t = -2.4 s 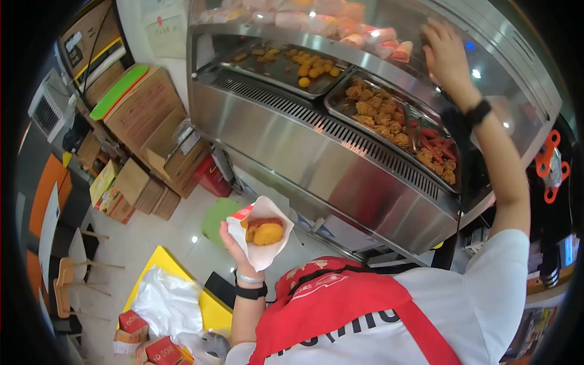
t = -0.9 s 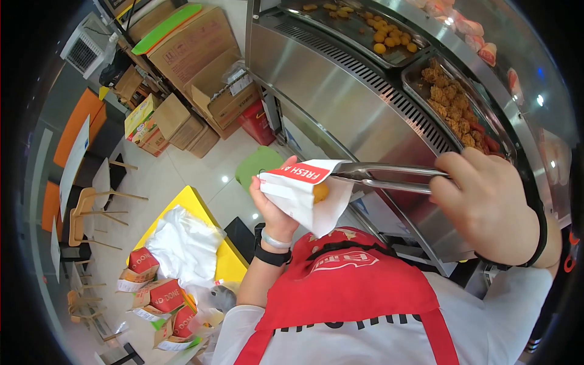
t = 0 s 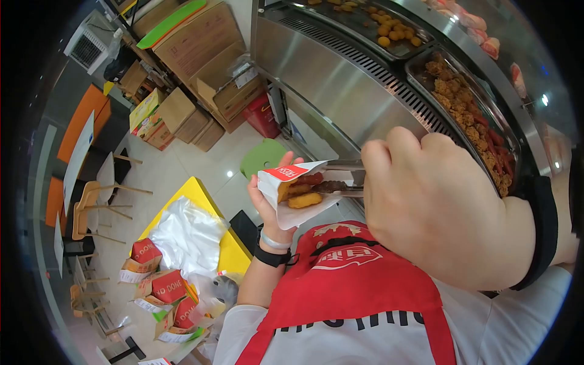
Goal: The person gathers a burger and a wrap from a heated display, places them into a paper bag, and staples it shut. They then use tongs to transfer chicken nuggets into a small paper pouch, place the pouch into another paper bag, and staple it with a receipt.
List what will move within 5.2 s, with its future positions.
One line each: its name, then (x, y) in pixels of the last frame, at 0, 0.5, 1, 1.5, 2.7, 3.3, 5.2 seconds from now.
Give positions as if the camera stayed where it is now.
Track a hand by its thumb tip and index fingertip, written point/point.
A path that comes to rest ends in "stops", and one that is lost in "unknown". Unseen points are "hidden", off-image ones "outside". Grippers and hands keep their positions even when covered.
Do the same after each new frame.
white paper pouch of nuggets: (299, 193) (293, 199) (297, 211) (321, 186) (321, 208) (323, 211) (333, 223)
metal tongs: (342, 178) (366, 182) (486, 128) (475, 132) (379, 178) (379, 198) (374, 199)
red sausage: (301, 187) (288, 183) (444, 73) (444, 100) (319, 186) (326, 194) hidden
left hand: (252, 175)/(292, 152) (270, 182)/(282, 164) (261, 184)/(291, 169) (280, 164)/(313, 156) (296, 180)/(325, 177) (295, 179)/(331, 181) (307, 181)/(334, 189)
right hand: (411, 202)/(416, 192) (467, 233)/(475, 216) (502, 167)/(511, 170) (494, 168)/(506, 170) (452, 199)/(455, 181) (454, 213)/(459, 199) (437, 206)/(442, 198)

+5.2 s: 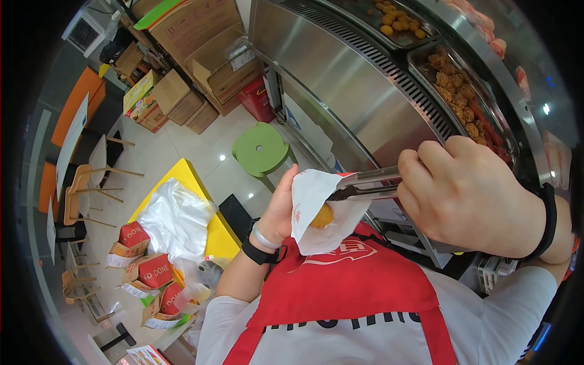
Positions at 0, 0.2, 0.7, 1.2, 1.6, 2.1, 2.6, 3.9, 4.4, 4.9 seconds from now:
white paper pouch of nuggets: (324, 210) (324, 207) (285, 187) (302, 179) (303, 184) (291, 260) (278, 360) hidden hidden outside
metal tongs: (370, 184) (372, 179) (427, 151) (504, 160) (506, 166) stops
left hand: (298, 165)/(326, 174) (296, 165)/(323, 174) (302, 178)/(304, 162) (280, 140)/(313, 143) (270, 161)/(298, 165) (261, 290)/(270, 261) outside (298, 338)/(297, 332) (298, 340)/(297, 335) (284, 330)/(288, 321)
right hand: (436, 198)/(442, 189) (442, 198)/(445, 186) (455, 188)/(465, 181) (499, 175)/(502, 174) (428, 147)/(433, 119) (310, 285)/(294, 294) outside (195, 258)/(194, 259) (199, 265)/(199, 270) (206, 260)/(204, 259)

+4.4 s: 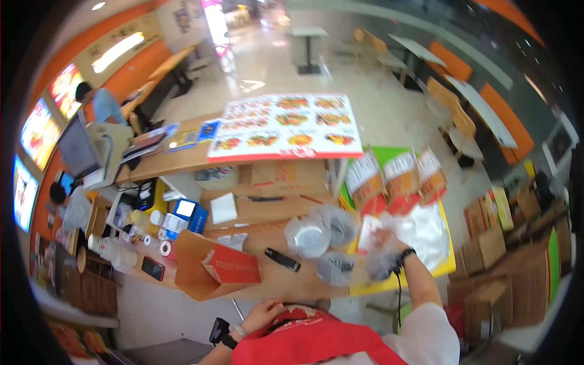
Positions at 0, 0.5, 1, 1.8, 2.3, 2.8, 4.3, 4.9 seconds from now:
white paper pouch with red stripe: (370, 233) (370, 233) (370, 233) (371, 232) (370, 231) (437, 258) outside outside
left hand: (279, 305)/(280, 302) (301, 303)/(302, 306) (380, 304)/(381, 295) (355, 295)/(354, 298) (353, 297)/(353, 301) (358, 303)/(362, 307) outside outside
right hand: (377, 238)/(371, 233) (371, 240)/(370, 236) (386, 257)/(380, 258) (367, 238)/(378, 232) (374, 235)/(375, 240) (436, 257)/(431, 251) outside unknown

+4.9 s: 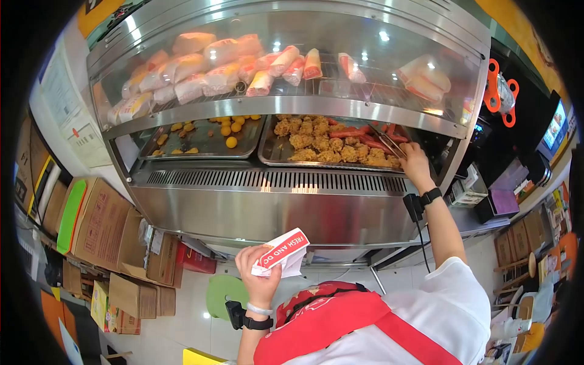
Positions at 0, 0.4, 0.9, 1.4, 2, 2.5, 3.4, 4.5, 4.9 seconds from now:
metal tongs: (389, 142) (400, 138) (388, 143) (364, 162) (376, 142) (375, 146) (372, 155) hidden hidden
red sausage: (349, 132) (349, 132) (344, 132) (304, 176) hidden hidden (234, 282) hidden hidden
glass door of the heated display: (287, 66) (287, 66) (287, 66) (287, 66) (287, 66) (316, 49) (263, 173) hidden hidden
white paper pouch with red stripe: (283, 253) (291, 246) (289, 235) (283, 218) (283, 228) (258, 248) (230, 284) outside outside
left hand: (279, 265)/(268, 251) (280, 253)/(272, 241) (259, 231)/(267, 225) (259, 223)/(279, 215) (259, 232)/(280, 223) (236, 256)/(254, 243) (211, 295)/(224, 277) outside outside
right hand: (401, 160)/(405, 148) (407, 156)/(401, 144) (399, 153)/(394, 152) (396, 187)/(385, 185) (377, 167)/(377, 164) (269, 105)/(269, 71) (264, 223)/(245, 210) outside outside

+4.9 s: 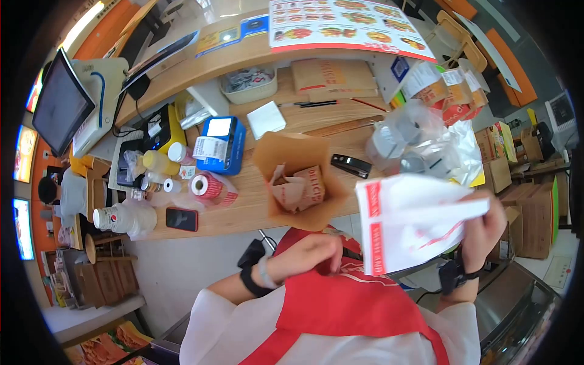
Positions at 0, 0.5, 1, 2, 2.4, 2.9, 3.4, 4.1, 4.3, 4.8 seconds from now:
white paper pouch with red stripe: (415, 222) (322, 168) (311, 178) (295, 184) (298, 186) (305, 174) stops
brown and red paper bag: (299, 180) (307, 185) (305, 183) (309, 200) (309, 198) (323, 193) (314, 181) stops
white paper napkin: hidden hidden hidden hidden hidden (245, 103) (261, 111) (263, 116) (266, 127) (345, 108)
clear plastic gloves: hidden hidden hidden hidden hidden hidden hidden hidden (165, 102) (192, 106)
left hand: (332, 238)/(333, 262) (270, 237)/(273, 229) (274, 236)/(278, 228) (279, 242)/(284, 233) (280, 238)/(287, 231) (285, 224)/(281, 216) (273, 114)/(271, 108) (268, 132)/(272, 125) (233, 132)/(234, 125) (203, 115)/(198, 113)
right hand: (466, 208)/(465, 206) (328, 175)/(322, 169) (316, 185)/(316, 179) (302, 205)/(297, 199) (320, 196)/(321, 194) (355, 147)/(358, 141) (371, 142)/(369, 135) (314, 106)/(309, 98) (295, 125)/(288, 115) (371, 116)/(366, 106)

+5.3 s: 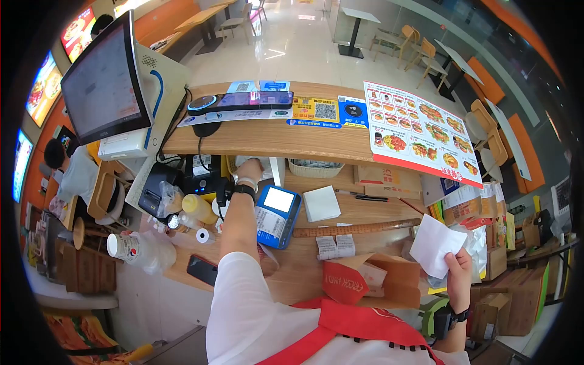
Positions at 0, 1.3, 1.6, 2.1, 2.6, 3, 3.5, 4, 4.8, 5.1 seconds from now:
brown and red paper bag: (370, 281) (370, 281) (349, 277) (363, 279) (362, 279) (366, 281) (365, 276) (361, 284) (347, 285) (347, 287)
white paper napkin: (437, 246) (462, 297) (402, 302) hidden hidden hidden (368, 278) (368, 278) hidden hidden
clear plastic gloves: (254, 165) (435, 303) (381, 301) hidden hidden hidden hidden hidden hidden hidden
left hand: (261, 167)/(258, 167) (348, 327)/(356, 318) (348, 323)/(355, 320) (348, 323)/(354, 321) (348, 323)/(356, 320) (350, 319)/(363, 299) (350, 299)/(344, 272) (351, 297)/(355, 259) (326, 288)/(336, 284) (345, 287)/(349, 284)
right hand: (449, 253)/(445, 244) (463, 283)/(468, 236) (409, 291)/(401, 287) (350, 290)/(351, 284) (351, 295)/(350, 280) (362, 295)/(357, 285) (380, 304)/(386, 283) (389, 290)/(392, 281) (386, 301)/(375, 295) (374, 304)/(369, 295)

